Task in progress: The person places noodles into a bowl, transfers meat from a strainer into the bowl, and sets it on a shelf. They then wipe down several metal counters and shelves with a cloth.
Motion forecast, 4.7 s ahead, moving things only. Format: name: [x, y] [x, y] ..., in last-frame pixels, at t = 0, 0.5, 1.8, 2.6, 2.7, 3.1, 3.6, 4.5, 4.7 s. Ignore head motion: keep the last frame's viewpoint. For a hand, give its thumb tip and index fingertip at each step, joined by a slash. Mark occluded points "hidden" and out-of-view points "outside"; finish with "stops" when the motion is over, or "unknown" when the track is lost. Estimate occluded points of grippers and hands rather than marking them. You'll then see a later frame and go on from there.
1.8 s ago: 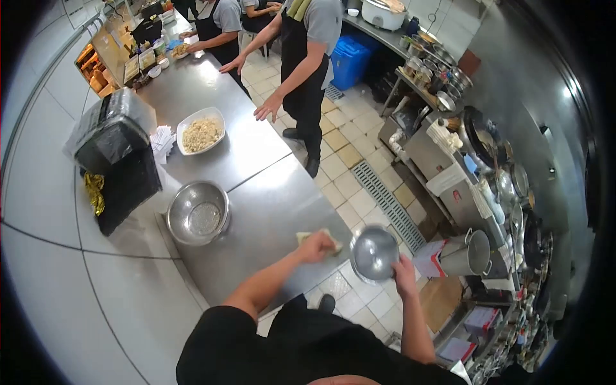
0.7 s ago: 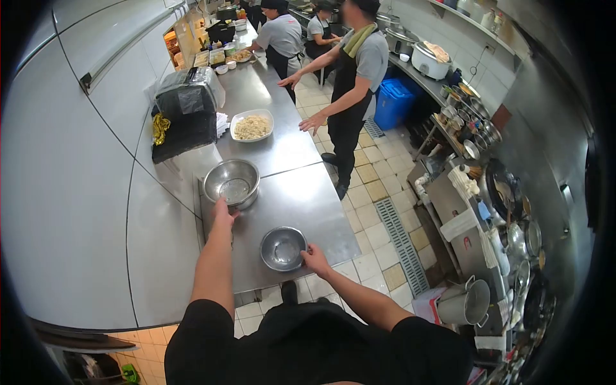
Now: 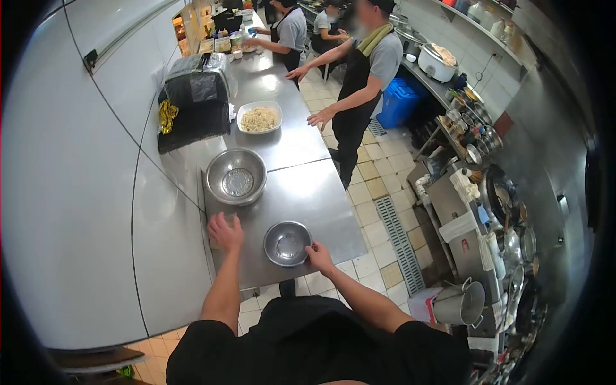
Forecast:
small steel bowl: [288, 244] [277, 247] [269, 245] stops
small pale wiping cloth: [215, 236] [214, 204] stops
left hand: [232, 222]/[221, 218] [216, 202]/[215, 207] [272, 320]/[268, 315] [310, 362]/[306, 356] outside unknown
right hand: [308, 248]/[307, 247] [304, 252]/[308, 245] outside unknown

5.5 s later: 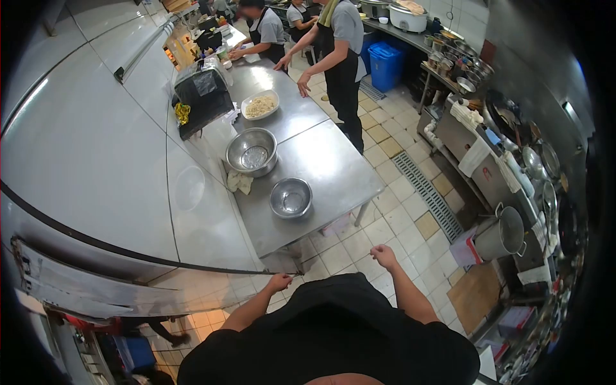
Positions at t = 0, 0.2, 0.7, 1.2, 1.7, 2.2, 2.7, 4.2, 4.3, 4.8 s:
left hand: [291, 279]/[290, 281] [281, 297]/[281, 296] [294, 291]/[292, 293] [286, 295]/[287, 294] [306, 280]/[304, 282] [297, 285]/[294, 287] [303, 288]/[302, 288] [291, 288]/[291, 290] [291, 287]/[291, 288] [292, 292]/[296, 283]
right hand: [374, 252]/[374, 254] [388, 288]/[389, 290] [384, 275]/[387, 276] [392, 293]/[395, 294] [390, 275]/[390, 276] [393, 321]/[393, 323] [394, 293]/[390, 291] [395, 291]/[394, 288] [395, 289]/[394, 286] [390, 277]/[388, 273]

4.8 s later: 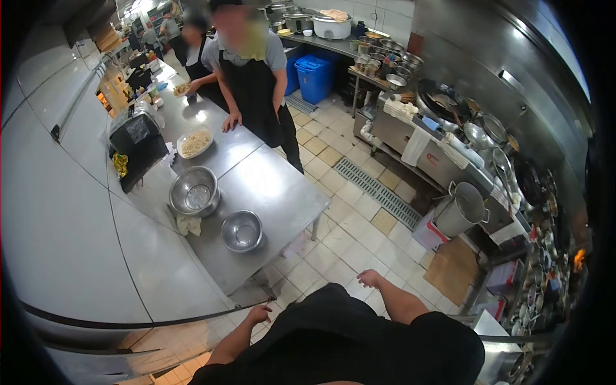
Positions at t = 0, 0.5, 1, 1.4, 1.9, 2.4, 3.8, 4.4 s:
left hand: [270, 321]/[270, 311] [265, 324]/[270, 319] [275, 317]/[278, 312] [263, 319]/[265, 317] [267, 306]/[270, 306] [267, 316]/[266, 315] [266, 300]/[266, 303] [261, 312]/[262, 311]
right hand: [361, 282]/[358, 278] [373, 294]/[371, 292] [360, 289]/[358, 287] [373, 303]/[371, 303] [362, 286]/[358, 284] [370, 299]/[367, 297] [358, 286]/[354, 284] [367, 293]/[360, 288]

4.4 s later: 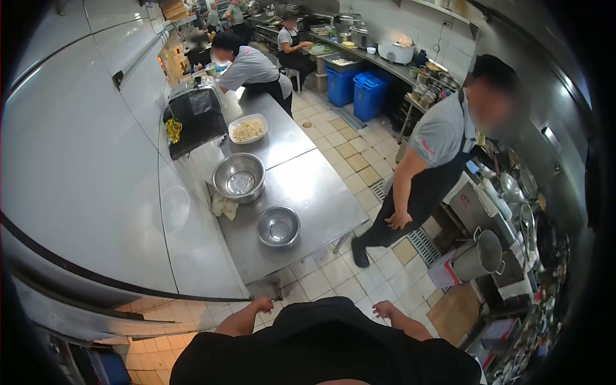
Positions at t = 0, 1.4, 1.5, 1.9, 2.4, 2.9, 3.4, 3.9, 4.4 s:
small steel bowl: [278, 226] [278, 226] [278, 226] [275, 227] [363, 289] outside hidden hidden hidden
left hand: [272, 308]/[273, 308] [288, 297]/[288, 299] [289, 301]/[288, 302] [246, 231]/[252, 235] [253, 201]/[246, 196] [292, 239]/[293, 243] outside outside unknown
right hand: [377, 314]/[372, 308] [336, 279]/[333, 278] [330, 263]/[328, 263] [292, 230]/[300, 223] [378, 294]/[379, 289] outside unknown

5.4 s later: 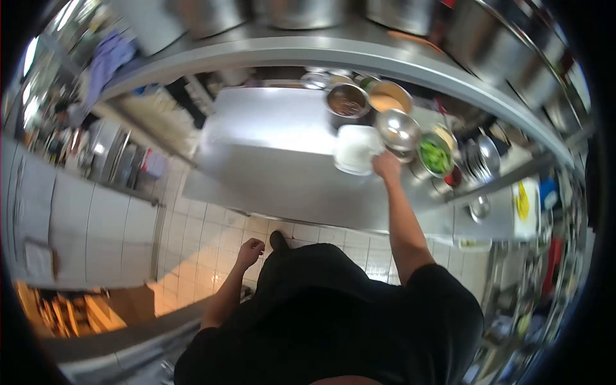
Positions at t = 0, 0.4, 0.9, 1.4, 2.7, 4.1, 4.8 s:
white square bowl: [358, 147] [355, 148] [217, 196] [133, 195] [98, 164] stops
left hand: [262, 245]/[262, 245] [245, 262]/[246, 263] [182, 243]/[189, 248] [125, 203]/[129, 203] [98, 168]/[99, 170] [83, 156]/[76, 160] [134, 204]/[137, 207]
right hand: [378, 158]/[382, 160] [373, 157]/[378, 158] [227, 195]/[231, 194] [135, 179]/[141, 179] [164, 141]/[166, 144] [150, 124]/[154, 124] [143, 148]/[147, 147]

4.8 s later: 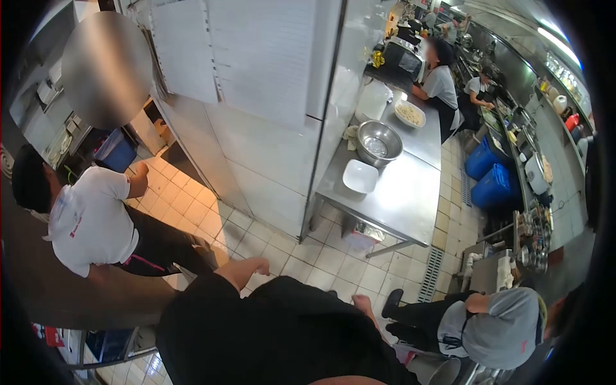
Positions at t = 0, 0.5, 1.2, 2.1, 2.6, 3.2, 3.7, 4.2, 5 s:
left hand: [266, 274]/[263, 273] [230, 265]/[227, 268] [244, 273]/[245, 268] [235, 280]/[238, 273] [241, 280]/[242, 274] [244, 279]/[246, 273] [247, 278]/[248, 273] [253, 275]/[254, 270] [316, 252]/[318, 249]
right hand: [352, 299]/[353, 301] [324, 335]/[324, 336] [339, 327]/[337, 330] [336, 324]/[335, 326] [332, 333]/[331, 336] [329, 330]/[329, 332] [332, 325]/[332, 326] [337, 324]/[337, 326] [364, 343]/[359, 349]

